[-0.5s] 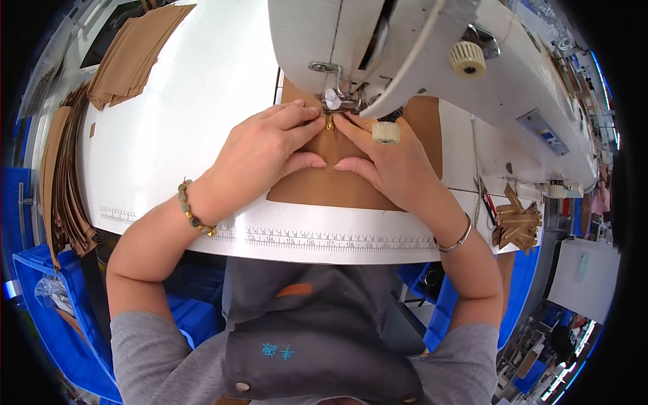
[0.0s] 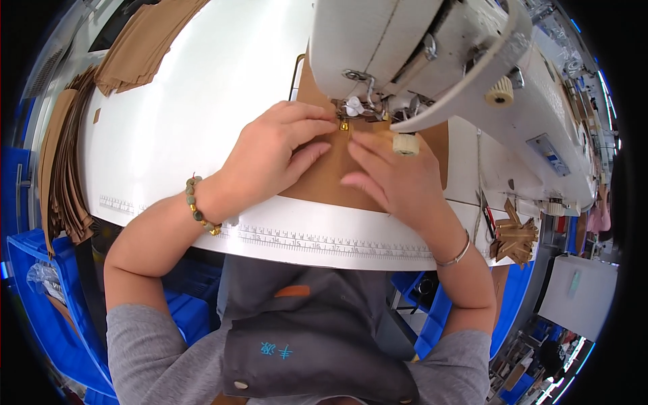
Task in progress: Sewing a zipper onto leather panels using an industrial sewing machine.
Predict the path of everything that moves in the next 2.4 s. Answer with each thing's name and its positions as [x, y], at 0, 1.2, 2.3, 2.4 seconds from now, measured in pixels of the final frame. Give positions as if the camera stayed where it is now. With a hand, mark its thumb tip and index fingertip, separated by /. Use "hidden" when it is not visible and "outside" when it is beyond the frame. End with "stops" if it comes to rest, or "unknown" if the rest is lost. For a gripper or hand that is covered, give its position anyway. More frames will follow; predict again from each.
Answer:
brown leather panel with zipper: [349, 154] [364, 131] [352, 153] [352, 153]
left hand: [319, 146]/[327, 125] [322, 148]/[321, 145] [315, 181]/[329, 136] [315, 182]/[329, 136]
right hand: [343, 185]/[353, 144] [370, 149]/[371, 147] [329, 190]/[340, 155] [329, 190]/[341, 156]

